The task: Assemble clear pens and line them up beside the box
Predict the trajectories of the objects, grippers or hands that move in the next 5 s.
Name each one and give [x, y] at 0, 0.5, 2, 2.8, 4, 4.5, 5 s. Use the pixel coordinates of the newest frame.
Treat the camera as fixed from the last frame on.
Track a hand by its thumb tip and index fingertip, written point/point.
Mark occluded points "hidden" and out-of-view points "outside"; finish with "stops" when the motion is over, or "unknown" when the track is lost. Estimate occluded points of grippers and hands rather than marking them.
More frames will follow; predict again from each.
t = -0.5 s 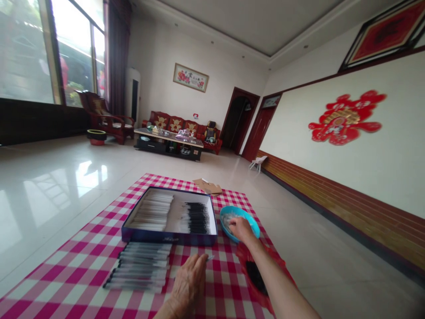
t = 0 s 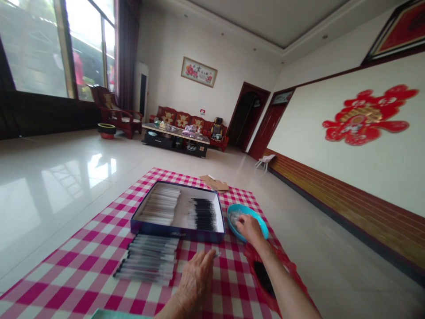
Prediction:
clear pen: [209, 255] [213, 257] [212, 265] [214, 266] [217, 265] [227, 265] [156, 252]
clear pen cap: [237, 221] [227, 257] [222, 260] [223, 263] [224, 262] [234, 262] hidden
left hand: [208, 264]/[215, 252] [212, 261]/[217, 253] [214, 265]/[214, 275] [213, 270]/[218, 273] [210, 270]/[211, 278] [217, 274]/[220, 272] [163, 253]/[167, 255]
right hand: [235, 220]/[235, 222] [230, 260]/[224, 255] [225, 260]/[222, 251] [226, 262]/[224, 255] [228, 260]/[224, 256] [239, 260]/[228, 257] [236, 259]/[229, 254]

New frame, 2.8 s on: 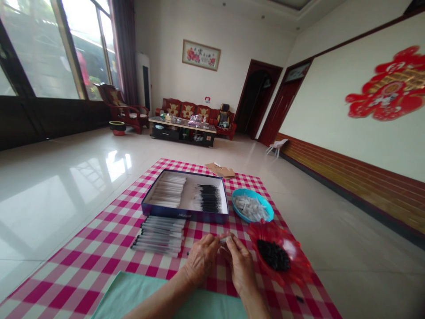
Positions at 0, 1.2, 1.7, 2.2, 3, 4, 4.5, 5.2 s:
clear pen: [218, 242] [220, 242] [229, 242] [164, 229] hidden hidden hidden hidden
clear pen cap: [226, 239] [227, 239] [236, 239] hidden hidden hidden hidden hidden
row of assembled clear pens: [160, 235] [160, 235] [160, 235] [160, 235] [163, 235] [170, 236] [165, 233] [165, 233]
left hand: [216, 245]/[222, 248] [214, 246]/[215, 252] [220, 248]/[224, 248] [170, 230]/[175, 232] [141, 231]/[144, 214] [165, 226]/[167, 212] [186, 205]/[189, 204] [175, 194]/[177, 193]
right hand: [228, 238]/[227, 233] [230, 237]/[227, 234] [241, 237]/[231, 235] [238, 236]/[232, 233] [182, 251]/[188, 232] [188, 241]/[195, 225] [208, 241]/[202, 237] [209, 241]/[203, 239]

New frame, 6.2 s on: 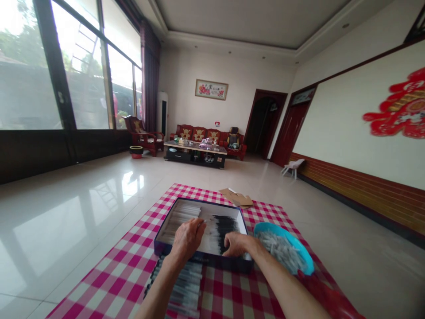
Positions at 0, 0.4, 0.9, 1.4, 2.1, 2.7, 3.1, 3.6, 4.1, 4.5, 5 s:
clear pen barrel: [198, 222] [196, 222] [199, 223] [199, 226] [200, 237] [202, 244] [203, 244] [202, 242] [207, 234] [234, 270] [243, 280]
black ink refill: hidden hidden hidden hidden hidden hidden hidden [222, 235] [231, 229] [268, 269] [267, 280]
left hand: [203, 224]/[204, 226] [203, 224]/[204, 226] [205, 226]/[206, 229] [205, 226]/[206, 229] [208, 237]/[206, 243] [211, 245]/[206, 252] [211, 246]/[206, 254] [209, 245]/[205, 252] [214, 237]/[219, 232] [243, 270]/[250, 271] [253, 286]/[256, 297]
right hand: [226, 259]/[226, 252] [225, 261]/[222, 251] [224, 259]/[223, 247] [227, 252]/[223, 243] [228, 266]/[224, 248] [233, 250]/[224, 244] [230, 241]/[223, 238] [226, 239]/[225, 241] [234, 230]/[232, 225] [280, 259]/[302, 239] [281, 276]/[296, 259]

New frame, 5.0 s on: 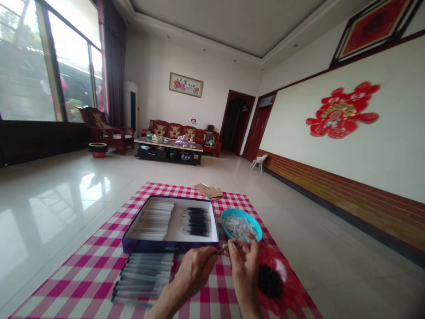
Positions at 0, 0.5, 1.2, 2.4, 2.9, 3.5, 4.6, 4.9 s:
clear pen barrel: [207, 253] [198, 259] [197, 270] [205, 272] [205, 273] [202, 271] stops
black ink refill: [224, 249] [213, 250] hidden hidden hidden hidden hidden hidden
black pen tip: hidden hidden [268, 274] [226, 265] [226, 267] [224, 269] stops
left hand: [214, 256]/[217, 263] [210, 253]/[214, 245] [217, 262]/[220, 263] [218, 269]/[223, 271] [220, 271]/[223, 275] [219, 269]/[220, 276] [216, 273]/[216, 278] [216, 274]/[216, 280]
right hand: [233, 243]/[246, 230] [218, 257]/[213, 249] [272, 275]/[267, 272] [228, 265]/[227, 260] [228, 268]/[225, 263] [227, 269]/[225, 267] [225, 269]/[221, 270] [227, 269]/[222, 275]

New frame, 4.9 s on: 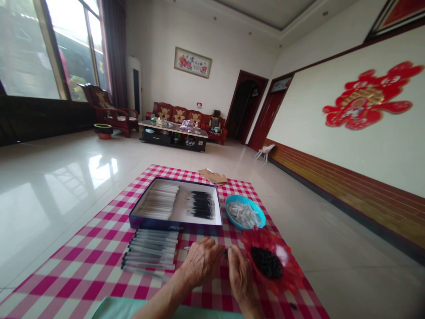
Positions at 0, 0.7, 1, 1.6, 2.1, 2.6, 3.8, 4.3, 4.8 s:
clear pen barrel: [205, 249] [205, 250] [206, 248] [210, 234] [210, 225] [217, 237] [215, 238] [215, 238] [211, 236]
clear pen cap: hidden hidden hidden hidden hidden [248, 213] [222, 232] [224, 233] [218, 233]
left hand: [219, 253]/[219, 258] [219, 254]/[218, 260] [221, 253]/[223, 254] [216, 232]/[215, 237] [214, 233]/[215, 228] [213, 242]/[218, 236] [214, 242]/[219, 233] [213, 242]/[219, 234] [210, 238]/[209, 244]
right hand: [231, 250]/[225, 255] [230, 252]/[224, 258] [229, 247]/[224, 258] [230, 248]/[221, 258] [225, 248]/[214, 263] [251, 216]/[245, 214] [230, 227]/[230, 225] [229, 230]/[228, 225] [223, 233]/[221, 228]

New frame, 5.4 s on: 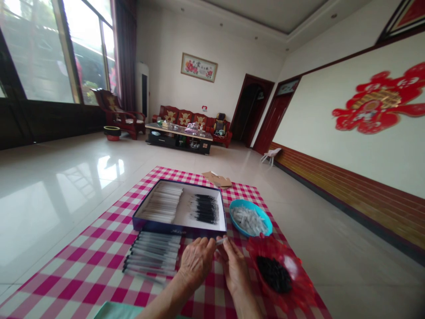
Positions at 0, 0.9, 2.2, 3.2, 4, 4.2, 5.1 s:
clear pen barrel: [212, 243] [213, 247] [162, 235] hidden hidden hidden hidden
clear pen barrel: hidden hidden hidden [164, 205] [182, 200] [181, 200] [175, 197]
left hand: [211, 246]/[212, 251] [212, 253]/[215, 251] [164, 235]/[166, 236] [167, 210]/[167, 213] [180, 201]/[183, 201] [183, 202]/[185, 201] [177, 198]/[180, 198]
right hand: [225, 239]/[224, 236] [225, 242]/[223, 242] [229, 242]/[223, 240] [224, 244]/[216, 250] [223, 242]/[216, 244] [213, 225]/[209, 220] [196, 225]/[205, 231]

